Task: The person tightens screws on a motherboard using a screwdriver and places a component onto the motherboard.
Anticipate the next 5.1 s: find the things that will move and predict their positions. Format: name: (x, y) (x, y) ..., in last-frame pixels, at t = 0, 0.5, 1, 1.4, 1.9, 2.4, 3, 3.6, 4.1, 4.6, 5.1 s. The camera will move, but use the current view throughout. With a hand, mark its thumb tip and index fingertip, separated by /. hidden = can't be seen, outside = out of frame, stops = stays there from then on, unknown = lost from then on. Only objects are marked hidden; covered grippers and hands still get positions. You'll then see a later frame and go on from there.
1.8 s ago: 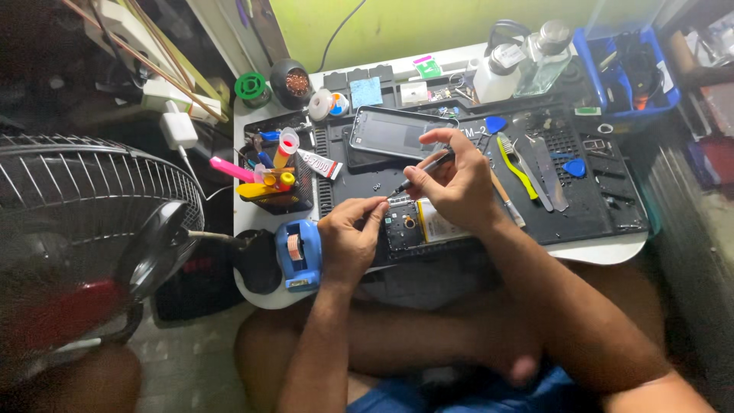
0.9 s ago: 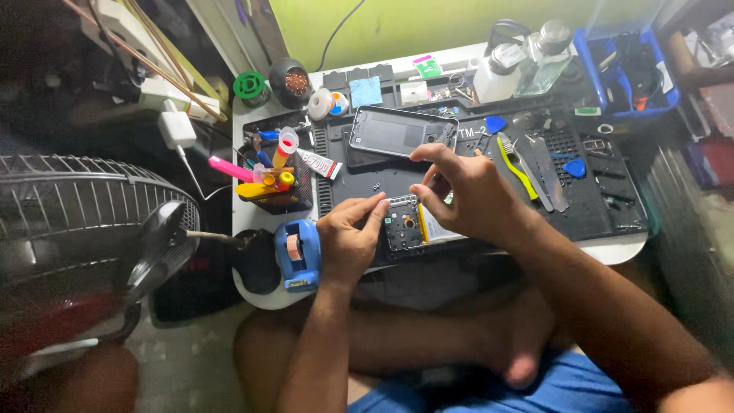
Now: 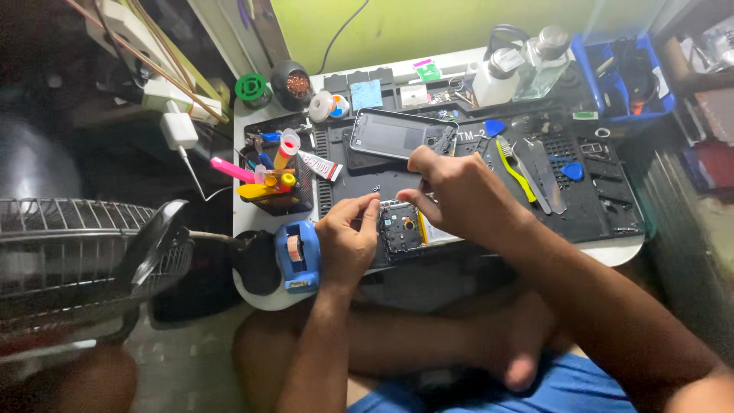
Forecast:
black precision screwdriver: (422, 186) (418, 187) (414, 188) (410, 185) (411, 182) (412, 182) (420, 220) (413, 226) hidden hidden hidden
left hand: (375, 208)/(377, 202) (385, 210)/(384, 203) (390, 211)/(388, 207) stops
right hand: (404, 195)/(413, 174) (410, 197)/(411, 183) (418, 201)/(412, 185) (394, 192)/(391, 164) (399, 191)/(393, 164) (402, 192)/(394, 165) (416, 231)/(399, 204) (413, 242)/(395, 214) (415, 247)/(405, 228) (407, 249)/(406, 234) (407, 250)/(403, 231)

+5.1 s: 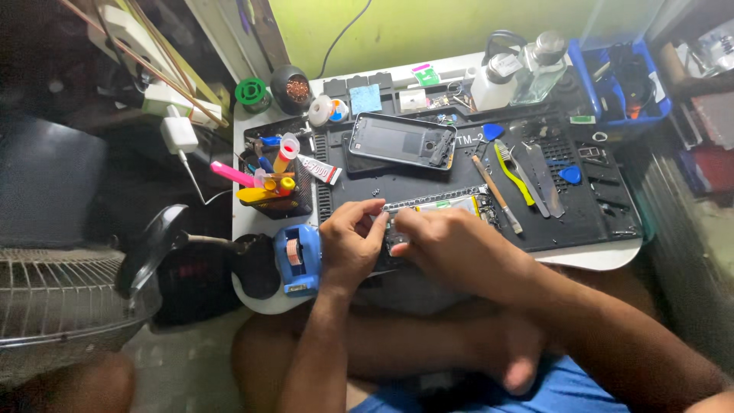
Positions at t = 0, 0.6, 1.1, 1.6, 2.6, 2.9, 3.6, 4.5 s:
left hand: (385, 219)/(385, 207) (362, 208)/(360, 186) (376, 203)/(374, 199) (371, 199)/(372, 201) (363, 183)/(365, 204) (391, 197)/(388, 200) (400, 203)/(393, 206) (399, 204)/(394, 212)
right hand: (405, 253)/(401, 234) (410, 247)/(411, 234) (397, 251)/(403, 240) (402, 252)/(401, 245) (437, 163)/(449, 147) (434, 169)/(446, 149) (431, 183)/(442, 155) (431, 186)/(441, 156)

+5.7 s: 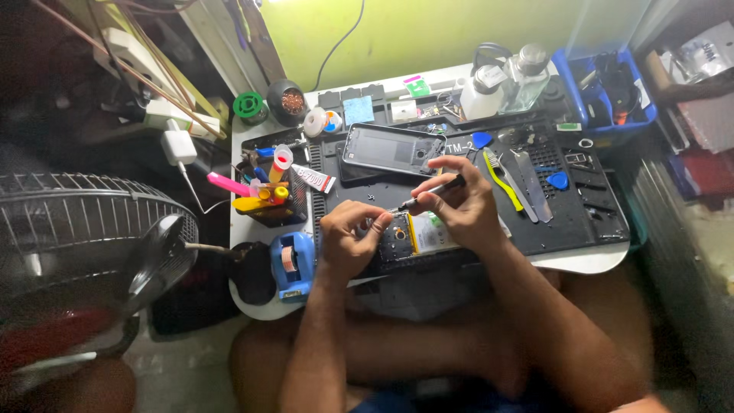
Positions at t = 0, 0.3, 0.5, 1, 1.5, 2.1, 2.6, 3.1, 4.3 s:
black precision screwdriver: (428, 195) (430, 190) (433, 191) (405, 202) (402, 198) (389, 199) (382, 205) hidden hidden
left hand: (391, 214)/(388, 222) (366, 201)/(375, 189) (342, 197)/(359, 188) (345, 198)/(359, 193) (346, 200)/(360, 194) (348, 200)/(360, 195) (348, 199)/(360, 194) (352, 199)/(361, 194) (355, 200)/(362, 195)
right hand: (419, 194)/(429, 161) (421, 188)/(449, 139) (424, 189)/(465, 140) (382, 213)/(381, 173) (382, 207)/(381, 167) (369, 208)/(363, 173) (367, 214)/(358, 180) (364, 215)/(360, 206) (370, 227)/(370, 208)

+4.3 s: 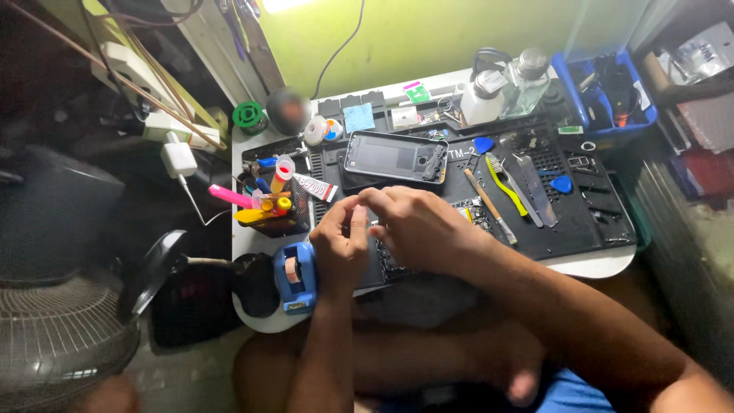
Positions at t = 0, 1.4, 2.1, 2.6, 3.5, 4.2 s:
black precision screwdriver: hidden (391, 196) (410, 187) (412, 184) (410, 187) (416, 185)
left hand: (359, 208)/(366, 203) (342, 207)/(350, 196) (371, 228)/(372, 208) (379, 224)/(379, 209) (377, 217)/(381, 215) (382, 216)/(382, 210)
right hand: (375, 235)/(374, 216) (380, 203)/(367, 172) (400, 184)/(406, 158) (407, 176)/(415, 153) (402, 181)/(410, 151) (413, 179)/(420, 147)

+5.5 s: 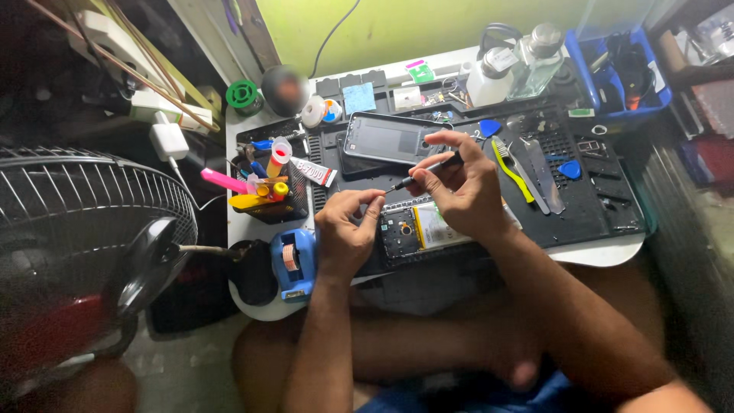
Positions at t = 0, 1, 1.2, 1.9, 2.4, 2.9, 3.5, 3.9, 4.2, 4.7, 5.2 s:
black precision screwdriver: (423, 173) (469, 181) (471, 182) (476, 182) (478, 180) (486, 182) (481, 182) (479, 182) (479, 185) (478, 186) (470, 192)
left hand: (381, 207)/(385, 204) (378, 205)/(376, 198) (375, 201)/(374, 192) (422, 257)/(388, 201) (420, 270)/(395, 219) (421, 269)/(394, 209) (419, 266)/(388, 201) (419, 268)/(389, 203) (422, 267)/(387, 199) (423, 261)/(383, 197) (426, 245)/(399, 208)
right hand: (415, 168)/(425, 134) (466, 168)/(483, 141) (467, 170)/(484, 143) (476, 167)/(492, 143) (483, 165)/(501, 140) (492, 169)/(513, 141) (488, 168)/(508, 139) (485, 166)/(506, 138) (485, 166)/(505, 139) (483, 166)/(503, 139) (469, 184)/(483, 143)

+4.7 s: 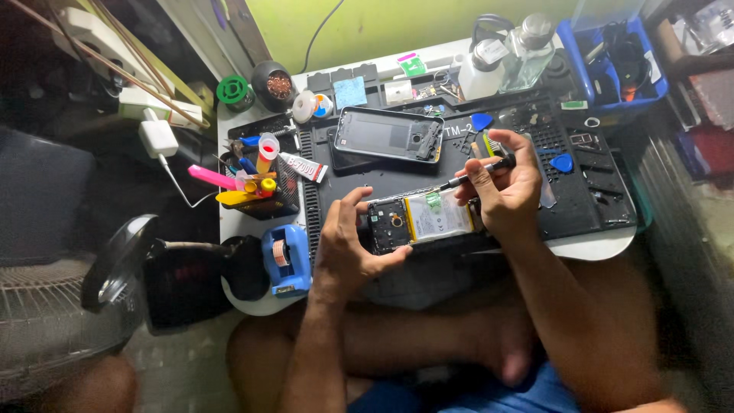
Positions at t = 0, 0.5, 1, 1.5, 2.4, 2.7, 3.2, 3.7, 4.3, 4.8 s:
black precision screwdriver: (467, 178) (458, 183) (470, 176) (495, 163) (525, 154) (522, 154) (516, 159) (532, 158) (515, 170) (515, 180)
small black phone component: (428, 141) (428, 141) (428, 141) (428, 141) (428, 139) (427, 141) (425, 141) (451, 157) (476, 151) (494, 146)
left hand: (413, 253)/(373, 189) (416, 237)/(390, 200) (385, 201)/(384, 210) (378, 183)/(370, 201) (430, 148)/(420, 140) (432, 160)/(423, 143) (431, 153)/(427, 139) (467, 172)/(460, 147) (481, 198)/(462, 148) (459, 244)/(453, 194)
right hand: (472, 157)/(492, 130) (457, 176)/(472, 134) (468, 165)/(484, 131) (507, 148)/(526, 127) (548, 140)/(568, 129) (542, 140)/(562, 131) (543, 144)/(566, 127) (523, 154)/(540, 103) (493, 158)/(489, 158) (496, 157)/(498, 151)

